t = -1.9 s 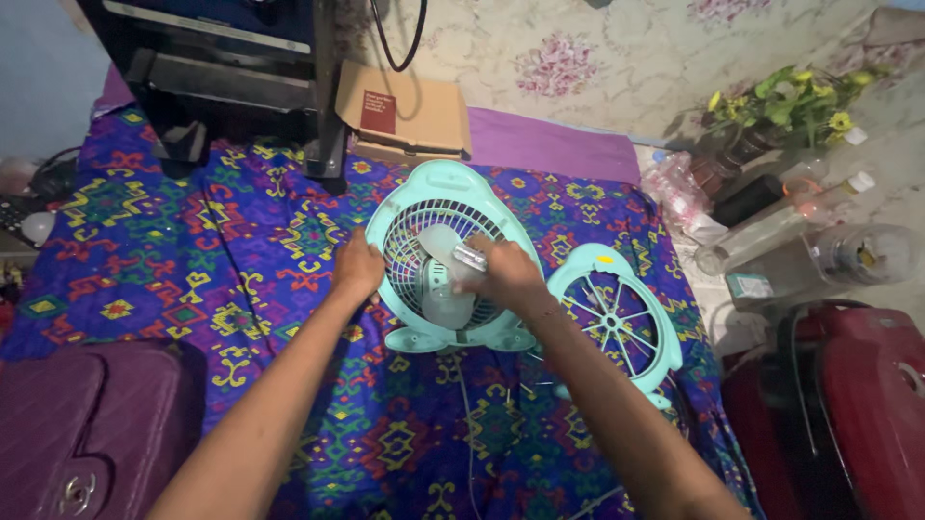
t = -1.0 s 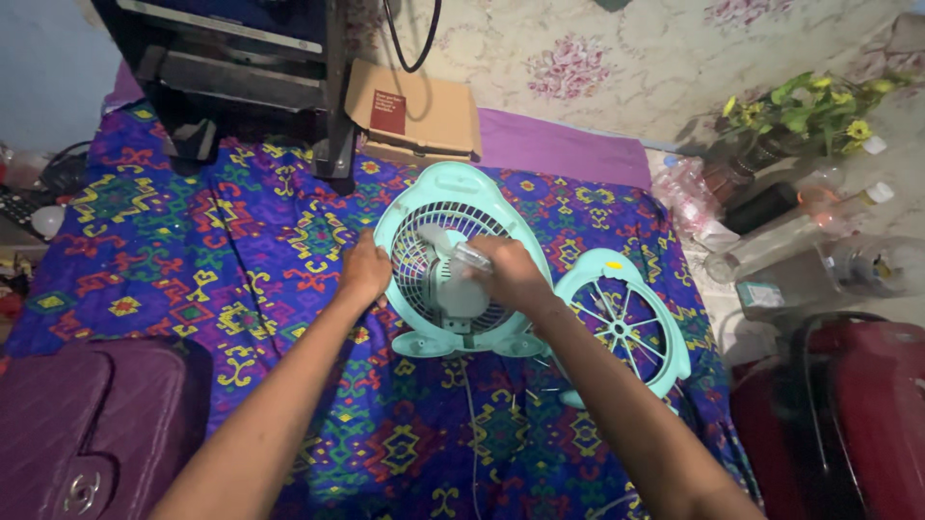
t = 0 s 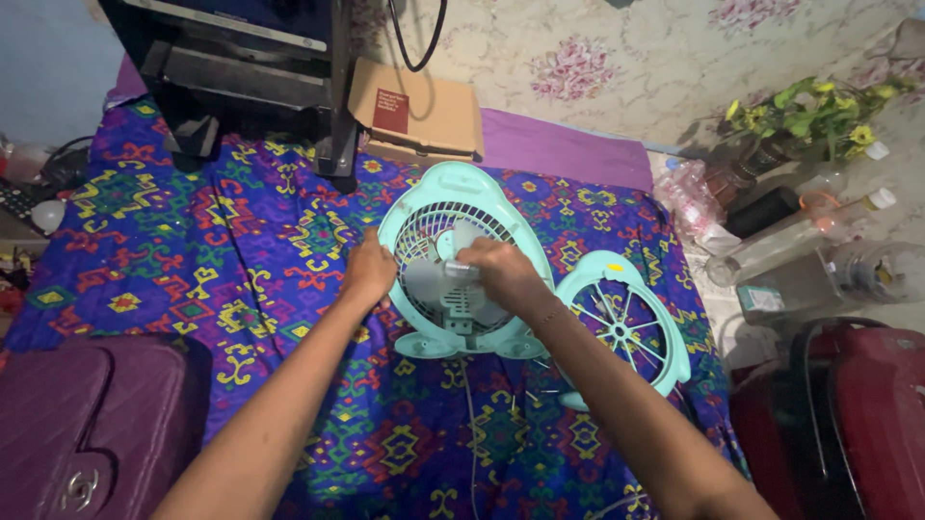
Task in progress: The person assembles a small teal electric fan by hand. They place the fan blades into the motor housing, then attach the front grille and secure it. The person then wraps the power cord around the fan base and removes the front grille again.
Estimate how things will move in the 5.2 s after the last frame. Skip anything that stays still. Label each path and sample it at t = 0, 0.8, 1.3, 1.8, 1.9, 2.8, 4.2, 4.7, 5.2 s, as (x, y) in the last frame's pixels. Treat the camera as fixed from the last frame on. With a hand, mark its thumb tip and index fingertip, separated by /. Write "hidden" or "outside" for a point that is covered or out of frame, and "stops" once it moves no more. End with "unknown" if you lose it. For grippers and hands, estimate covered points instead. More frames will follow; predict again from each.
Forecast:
clear-handled screwdriver: (461, 270) (455, 268) (457, 254) (461, 254) (462, 252) (503, 256) (499, 263) (502, 257) (493, 249)
left hand: (385, 247)/(379, 232) (379, 254)/(373, 236) (377, 255)/(375, 239) (373, 247)/(364, 231) (373, 249)/(363, 230) (474, 264)/(400, 227) (455, 261)/(456, 258) (451, 261)/(446, 264) (443, 249)/(445, 248)
right hand: (473, 273)/(461, 268) (466, 296)/(458, 275) (458, 281)/(469, 263) (458, 279)/(467, 260) (459, 281)/(468, 258) (467, 264)/(477, 268) (467, 262)/(474, 286) (474, 265)/(476, 274) (474, 255)/(484, 275)

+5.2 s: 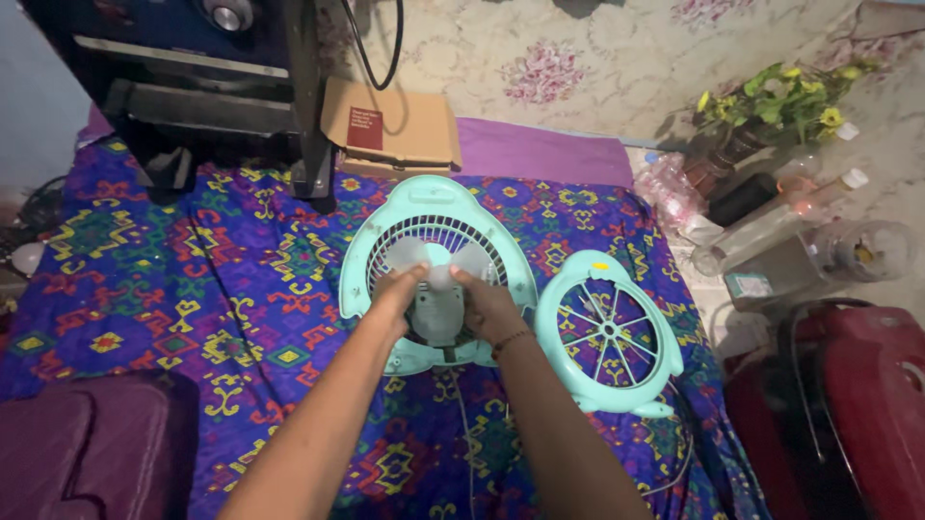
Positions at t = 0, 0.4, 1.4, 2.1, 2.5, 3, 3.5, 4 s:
teal fan motor housing: (437, 274) (437, 274) (437, 274) (432, 270) (435, 269) (443, 256) stops
translucent fan blades: (439, 277) (439, 281) (440, 271) (435, 280) (442, 283) (446, 279) (447, 277) (470, 260)
clear-handled screwdriver: (475, 262) (463, 255) (450, 253) (455, 258) (467, 272) (471, 293) (458, 286) (492, 274)
left hand: (424, 265)/(427, 264) (429, 274)/(427, 271) (429, 254)/(421, 278) (357, 252)/(335, 229) (360, 277)/(353, 261) (367, 265)/(358, 246) stops
right hand: (456, 269)/(468, 288) (453, 285)/(472, 263) (431, 281)/(458, 272) (442, 287)/(454, 250) (451, 311)/(466, 251) (452, 312)/(470, 265) (449, 298)/(452, 270) (467, 278)/(484, 254)

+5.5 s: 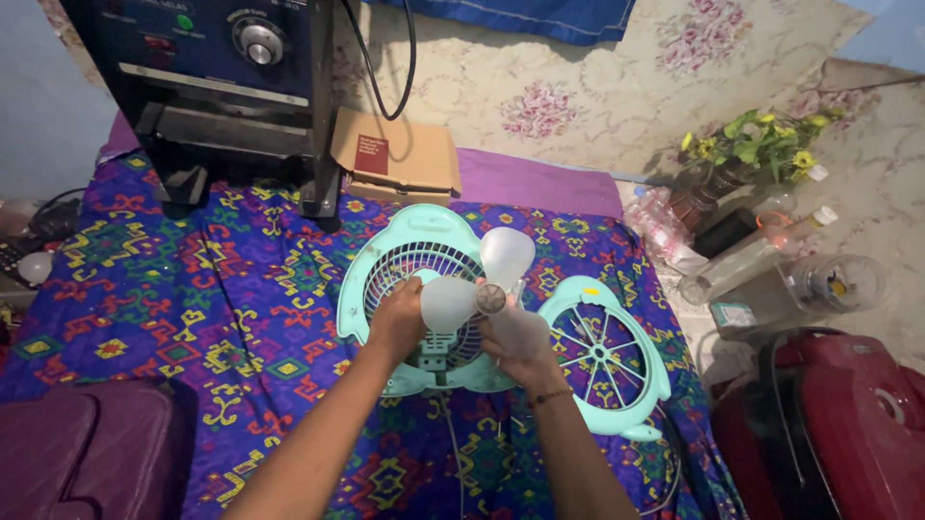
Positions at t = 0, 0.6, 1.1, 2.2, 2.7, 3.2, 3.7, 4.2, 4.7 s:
translucent fan blades: (490, 298) (507, 285) (502, 286) (430, 302) (423, 309) (431, 313) stops
clear-handled screwdriver: hidden hidden (538, 285) (454, 304) (442, 301) (470, 293) (466, 298) (468, 295) (474, 289)
left hand: (422, 311)/(429, 299) (445, 313)/(439, 289) (462, 343)/(423, 276) (411, 346)/(409, 335) (413, 314)/(371, 286) (433, 312)/(352, 279) stops
right hand: (508, 298)/(481, 285) (530, 293)/(523, 299) (523, 286)/(515, 288) (440, 322)/(447, 302) (426, 322)/(436, 303) (442, 313)/(449, 313) (438, 312)/(455, 329) (438, 323)/(444, 324) (440, 307)/(442, 313)

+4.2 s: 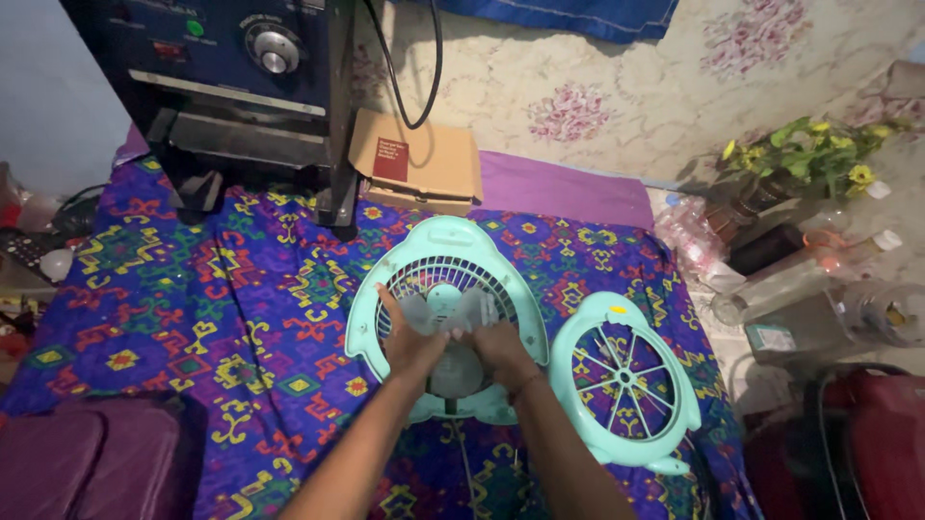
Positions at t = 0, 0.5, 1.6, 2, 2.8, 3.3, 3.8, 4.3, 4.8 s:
translucent fan blades: (454, 334) (452, 329) (474, 332) stops
teal front grille: (624, 378) (624, 378) (632, 375) (630, 371) (689, 330) (561, 263) (492, 289) (473, 290) (466, 296)
clear-handled screwdriver: (488, 309) (494, 306) (693, 421) (691, 416) (739, 407) (628, 336) (611, 327) (573, 316) (565, 311)
left hand: (453, 332)/(373, 288) (449, 328)/(366, 287) (390, 335)/(377, 292) (507, 360)/(518, 322) (633, 383)/(588, 343) (494, 310)/(484, 279) (414, 338)/(410, 303) (413, 338)/(374, 320) (417, 348)/(376, 337)
right hand: (456, 338)/(462, 338) (459, 324)/(461, 330) (653, 420)/(694, 442) (648, 416)/(683, 439) (687, 399)/(720, 438) (586, 334)/(608, 360) (563, 325)/(585, 323) (539, 324)/(564, 317) (536, 321)/(559, 314)

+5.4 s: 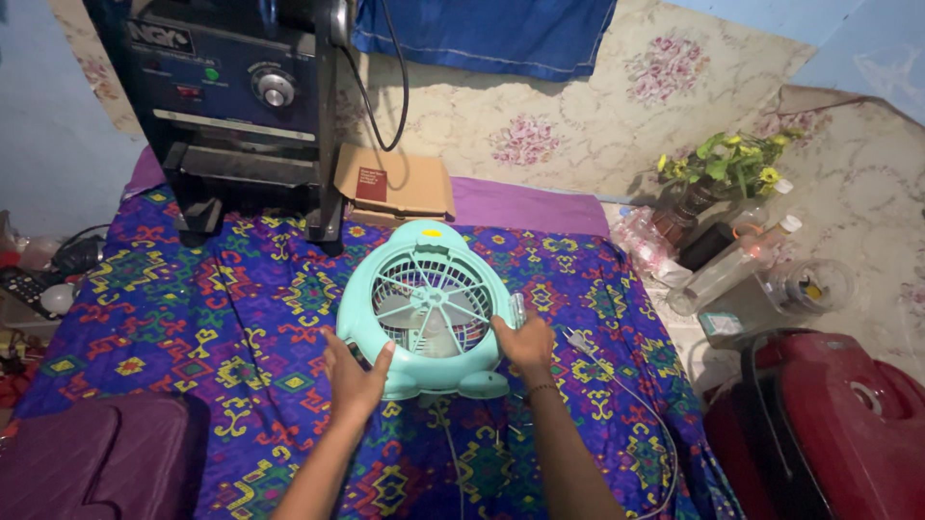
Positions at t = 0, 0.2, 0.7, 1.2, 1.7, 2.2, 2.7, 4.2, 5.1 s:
teal fan motor housing: (428, 318) (428, 318) (430, 321) (427, 325) (431, 323) (431, 322) (432, 322) (437, 302) (435, 311)
clear-handled screwdriver: (517, 309) (520, 309) (523, 307) (516, 308) (514, 303) (515, 304) (517, 306) (534, 297) (522, 295)
left hand: (392, 345)/(318, 332) (375, 318)/(307, 307) (367, 287)/(353, 304) (370, 293)/(352, 297) (377, 301)/(351, 276) (376, 303)/(351, 278) (378, 303)/(358, 281) (382, 257)/(355, 272) (383, 267)/(347, 282)
right hand: (494, 319)/(519, 319) (496, 317)/(513, 318) (498, 312)/(520, 334) (496, 317)/(506, 333) (498, 319)/(509, 329) (500, 321)/(510, 327) (499, 325)/(508, 327) (511, 309)/(514, 314) (496, 300)/(499, 315)

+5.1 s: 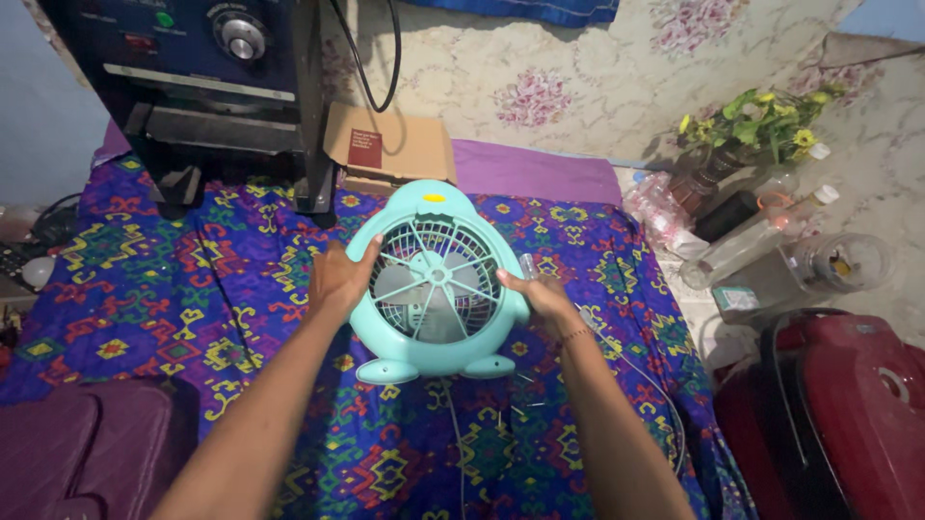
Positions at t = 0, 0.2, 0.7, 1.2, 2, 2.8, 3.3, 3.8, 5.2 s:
clear-handled screwdriver: (529, 267) (525, 272) (572, 283) (579, 381) (562, 390) (534, 265) (529, 269) (549, 333) (524, 355)
small metal screw: hidden hidden hidden hidden (541, 399) (500, 282) (478, 287) hidden hidden
left hand: (378, 239)/(340, 255) (369, 238)/(345, 255) (363, 240)/(334, 239) (307, 290)/(297, 293) (310, 326)/(306, 323) (443, 288)/(441, 261) (471, 294)/(467, 282) (495, 382)/(480, 372) (488, 359)/(505, 359)
right hand: (501, 272)/(504, 288) (499, 273)/(504, 292) (545, 287)/(548, 301) (564, 393)/(563, 387) (548, 404)/(556, 398) (503, 281)/(505, 269) (489, 287)/(494, 270) (520, 347)/(523, 340) (503, 366)/(511, 353)

